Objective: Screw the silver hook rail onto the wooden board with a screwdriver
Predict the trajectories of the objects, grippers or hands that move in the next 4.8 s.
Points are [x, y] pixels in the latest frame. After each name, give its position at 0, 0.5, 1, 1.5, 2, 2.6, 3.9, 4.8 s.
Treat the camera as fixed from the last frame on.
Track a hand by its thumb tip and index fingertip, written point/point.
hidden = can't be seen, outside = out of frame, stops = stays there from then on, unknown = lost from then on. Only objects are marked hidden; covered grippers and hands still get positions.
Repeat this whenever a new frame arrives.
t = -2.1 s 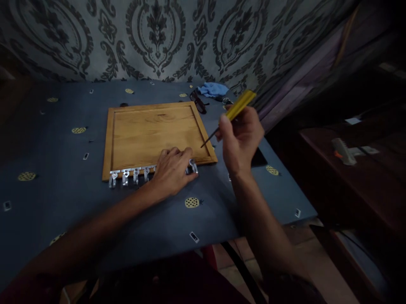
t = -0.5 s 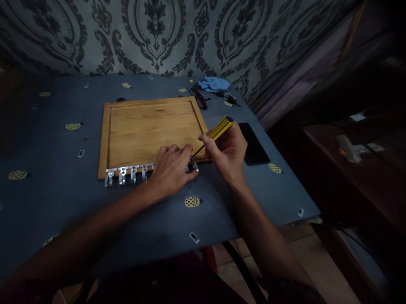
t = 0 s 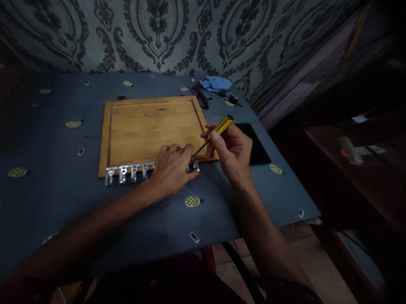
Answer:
right hand: [210, 132]/[205, 128] [210, 132]/[205, 127] [204, 135]/[209, 133] [208, 134]/[206, 132] [213, 133]/[210, 130] [209, 135]/[209, 135] [198, 140]/[208, 140] [199, 140]/[210, 142]

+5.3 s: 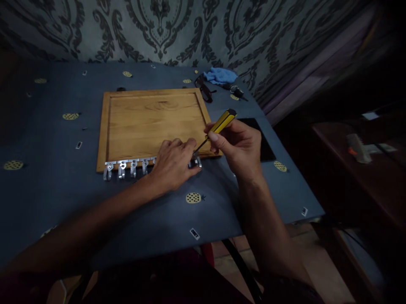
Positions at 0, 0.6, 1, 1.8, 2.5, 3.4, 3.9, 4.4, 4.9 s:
right hand: [206, 134]/[207, 128] [206, 132]/[207, 123] [204, 129]/[211, 130] [212, 127]/[213, 124] [204, 136]/[208, 130] [204, 133]/[208, 128] [204, 128]/[214, 131] [210, 126]/[217, 129] [202, 132]/[211, 130]

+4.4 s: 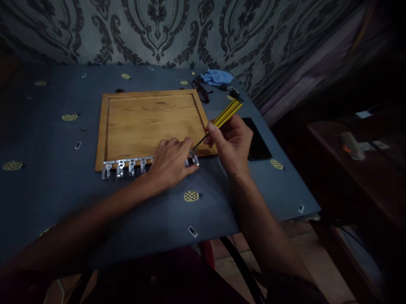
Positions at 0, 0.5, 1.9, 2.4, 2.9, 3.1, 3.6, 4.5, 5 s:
right hand: [205, 125]/[213, 128] [198, 130]/[207, 129] [198, 136]/[205, 131] [197, 134]/[205, 130] [201, 129]/[210, 129] [200, 129]/[210, 129] [196, 134]/[204, 131] [201, 134]/[203, 125] [206, 126]/[211, 127]

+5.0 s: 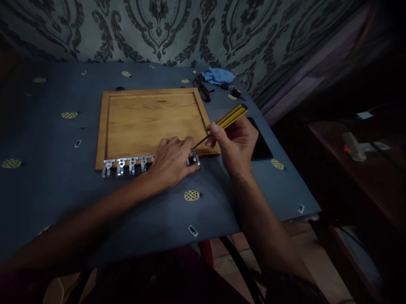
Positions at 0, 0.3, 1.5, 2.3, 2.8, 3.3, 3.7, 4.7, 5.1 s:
yellow and black screwdriver: [221, 125] [222, 125] [215, 124] [218, 127] [216, 128] [215, 129] [228, 124] [212, 127] [215, 129]
right hand: [208, 125]/[213, 126] [209, 124]/[214, 127] [205, 129]/[203, 123] [205, 129]/[207, 128] [204, 131]/[207, 128] [205, 132]/[206, 128] [217, 121]/[220, 126] [208, 129]/[203, 123] [204, 129]/[209, 131]

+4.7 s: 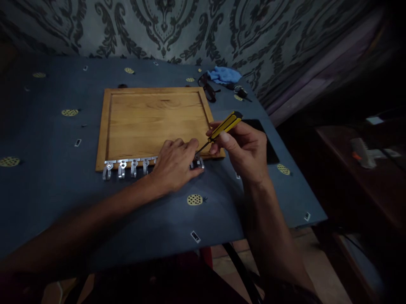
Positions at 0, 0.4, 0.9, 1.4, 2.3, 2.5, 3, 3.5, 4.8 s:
right hand: [215, 133]/[210, 126] [212, 133]/[216, 134] [207, 136]/[212, 131] [210, 137]/[210, 125] [208, 132]/[220, 136] [205, 133]/[218, 137] [209, 135]/[207, 124] [206, 138]/[207, 130] [201, 136]/[211, 138]

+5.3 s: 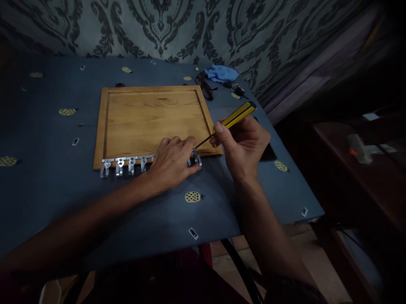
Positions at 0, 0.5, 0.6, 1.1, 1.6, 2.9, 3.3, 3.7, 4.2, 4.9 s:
yellow and black screwdriver: [226, 124] [219, 126] stops
right hand: [210, 123]/[216, 130] [201, 129]/[211, 133] [200, 130]/[209, 133] [204, 131]/[205, 122] [201, 134]/[209, 130] [204, 129]/[213, 135] [203, 130]/[211, 134] [198, 135]/[208, 136] [200, 137]/[205, 128] [196, 136]/[207, 131]

